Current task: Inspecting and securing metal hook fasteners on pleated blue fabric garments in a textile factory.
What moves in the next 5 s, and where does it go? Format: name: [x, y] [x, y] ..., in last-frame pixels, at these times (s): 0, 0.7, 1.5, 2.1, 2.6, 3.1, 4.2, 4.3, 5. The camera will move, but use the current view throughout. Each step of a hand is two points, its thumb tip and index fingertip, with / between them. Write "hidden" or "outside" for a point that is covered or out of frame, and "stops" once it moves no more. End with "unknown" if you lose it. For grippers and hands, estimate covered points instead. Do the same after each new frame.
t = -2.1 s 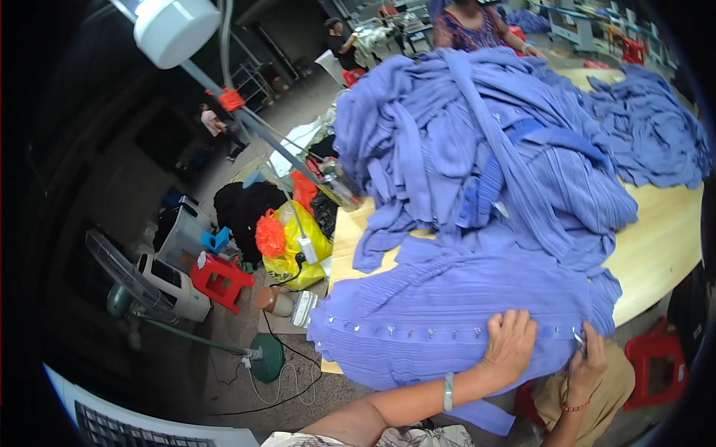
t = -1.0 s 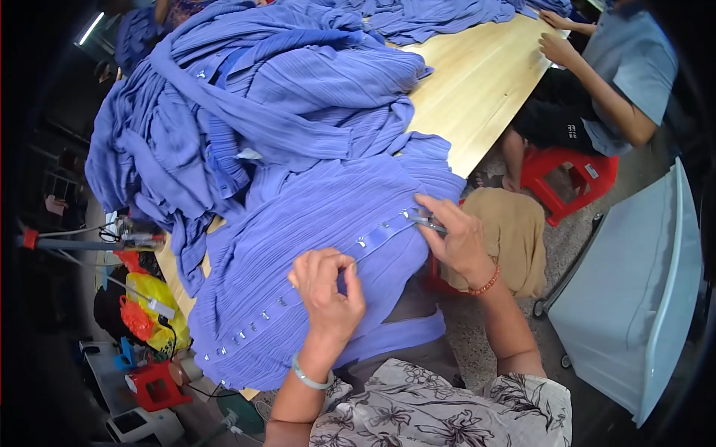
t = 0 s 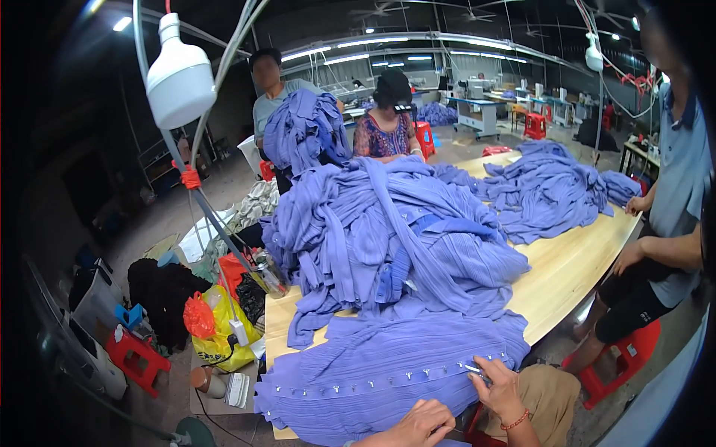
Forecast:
metal thread snips: [478, 372] [466, 354] [441, 309] [433, 318] stops
left hand: [450, 427]/[446, 428] [363, 429]/[361, 427] [344, 329]/[338, 333] [371, 324]/[370, 330] stops
right hand: [470, 377]/[476, 360] [453, 359]/[458, 339] [430, 315]/[435, 298] [422, 320]/[427, 311] unknown

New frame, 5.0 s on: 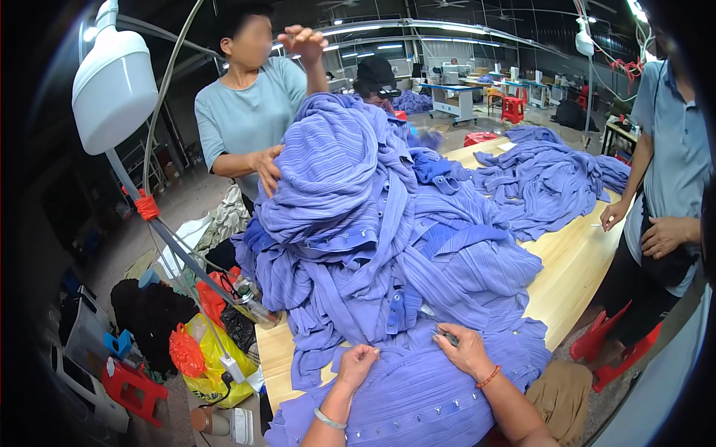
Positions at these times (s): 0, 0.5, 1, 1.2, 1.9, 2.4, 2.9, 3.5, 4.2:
bundle of blue pleated garments: [333, 173] [333, 173] [333, 173] [333, 173] [333, 173] [341, 187] [333, 195] [325, 202] [338, 203]
left hand: [376, 350]/[377, 354] [372, 349]/[373, 355] [371, 348]/[369, 356] [368, 347]/[366, 354] [346, 338]/[346, 342] [324, 129]/[295, 110] [353, 178]/[337, 172] [342, 182]/[329, 175] [327, 155]/[296, 135]

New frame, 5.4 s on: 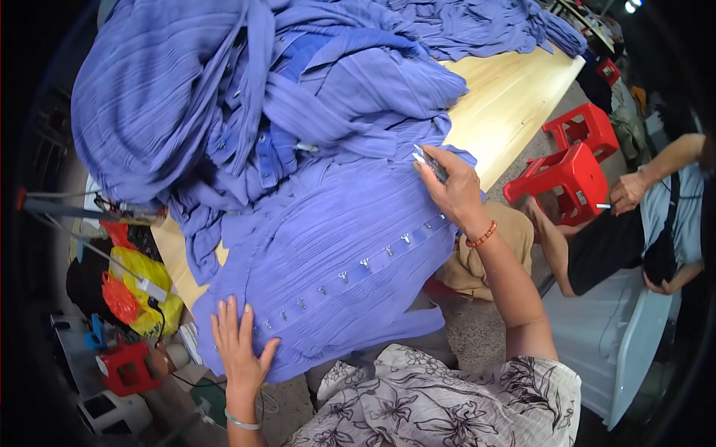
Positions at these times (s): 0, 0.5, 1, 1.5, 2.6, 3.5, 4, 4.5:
blue pleated garment with hook placket: [336, 268] [336, 268] [302, 290] [303, 290] [334, 254] [331, 249] [334, 272] [326, 271]
metal thread snips: [432, 164] [430, 167] [442, 161] [445, 158] [289, 330] [319, 279] [467, 207] [452, 170]
left hand: [272, 339]/[248, 306] [261, 347]/[224, 321] [234, 359]/[206, 347] [235, 353]/[213, 343] [187, 343]/[187, 337] [179, 339]/[178, 334] [178, 352]/[180, 350] [196, 333]/[195, 333]
right hand: [416, 164]/[422, 150] [419, 169]/[425, 154] [432, 162]/[437, 147] [435, 161]/[440, 146] [299, 319]/[280, 306] [332, 271]/[324, 256] [456, 214]/[436, 201] [438, 184]/[434, 183]

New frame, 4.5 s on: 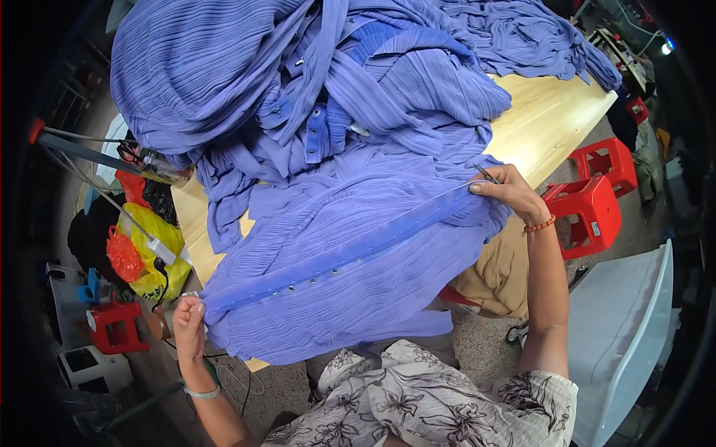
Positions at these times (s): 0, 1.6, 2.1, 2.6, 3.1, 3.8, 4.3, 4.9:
blue pleated garment with hook placket: [352, 257] [351, 249] [351, 249] [354, 243] [360, 241] [364, 235] [367, 235] [361, 242]
metal thread snips: [486, 177] [424, 224] [363, 254] [351, 264] [336, 261] [333, 255] [329, 253] [377, 236]
left hand: [200, 303]/[199, 303] [330, 257]/[321, 250] [312, 259]/[307, 249] [324, 270]/[312, 250] [310, 254]/[316, 251] [306, 249]/[314, 247] stops
right hand: [471, 188]/[467, 187] [425, 234]/[427, 201] [365, 268]/[363, 232] [359, 277]/[354, 243] [341, 275]/[338, 243] [337, 268]/[338, 235] [335, 267]/[333, 235] [376, 248]/[385, 217]

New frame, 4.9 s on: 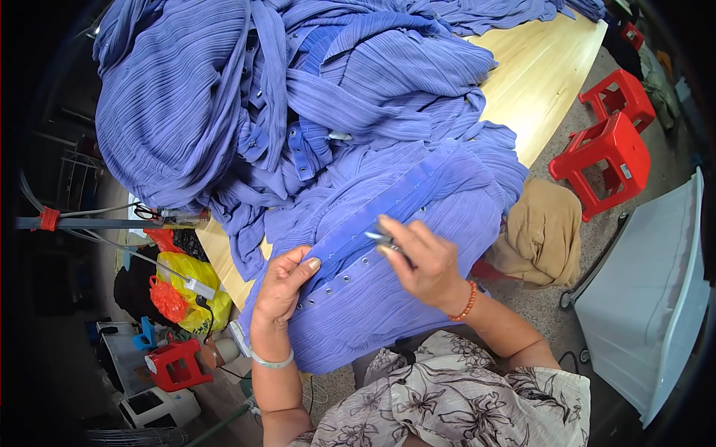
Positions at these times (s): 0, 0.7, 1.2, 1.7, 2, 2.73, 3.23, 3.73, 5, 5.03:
blue pleated garment with hook placket: [369, 246] [377, 241] [383, 229] [406, 224] [405, 222] [395, 225] [400, 219] [404, 218] [370, 255] [371, 255]
metal thread snips: [381, 238] [340, 284] [355, 265] [424, 155] [425, 142] [463, 142] [473, 119] [477, 119] [481, 110] [480, 108]
left hand: [316, 262]/[324, 258] [314, 258]/[325, 259] [309, 256]/[317, 258] [325, 240]/[314, 238] [323, 245]/[314, 244] [321, 252]/[318, 255] [317, 252]/[315, 257] [314, 253]/[315, 257] [296, 315]/[291, 303] [294, 317]/[290, 305]
right hand: [385, 249]/[383, 218] [346, 302]/[331, 282] [360, 274]/[357, 244] [419, 170]/[419, 150] [421, 165]/[419, 136] [448, 144]/[450, 145] [462, 125]/[459, 135] [467, 122]/[470, 137] [476, 121]/[495, 138] [477, 120]/[497, 138]

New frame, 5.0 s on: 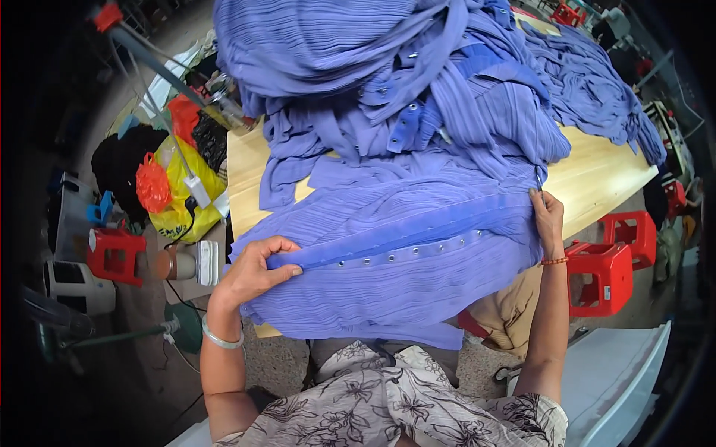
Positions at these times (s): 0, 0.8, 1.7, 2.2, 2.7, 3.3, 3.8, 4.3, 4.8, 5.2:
blue pleated garment with hook placket: [399, 248] [384, 251] [377, 251] [378, 253] [379, 254] [360, 256] [306, 261] stops
metal thread snips: [538, 181] [545, 183] [543, 183] [544, 183] [544, 185] [535, 192] [275, 281] [259, 282] [270, 267] [361, 254]
left hand: [301, 269]/[299, 256] [261, 258]/[265, 251] [251, 250]/[247, 245] [241, 270]/[240, 256] [257, 268]/[255, 261] [241, 275]/[242, 272] [243, 283]/[241, 281] [250, 293]/[245, 290] [241, 298]/[238, 297] [225, 294]/[219, 292]
right hand: [531, 189]/[537, 210] [536, 188]/[545, 209] [536, 190]/[546, 210] [537, 190]/[546, 209] [538, 191]/[546, 212] [540, 202]/[538, 185] [284, 293]/[272, 265] [269, 295]/[255, 266] [276, 278]/[266, 250] [350, 256]/[349, 240]

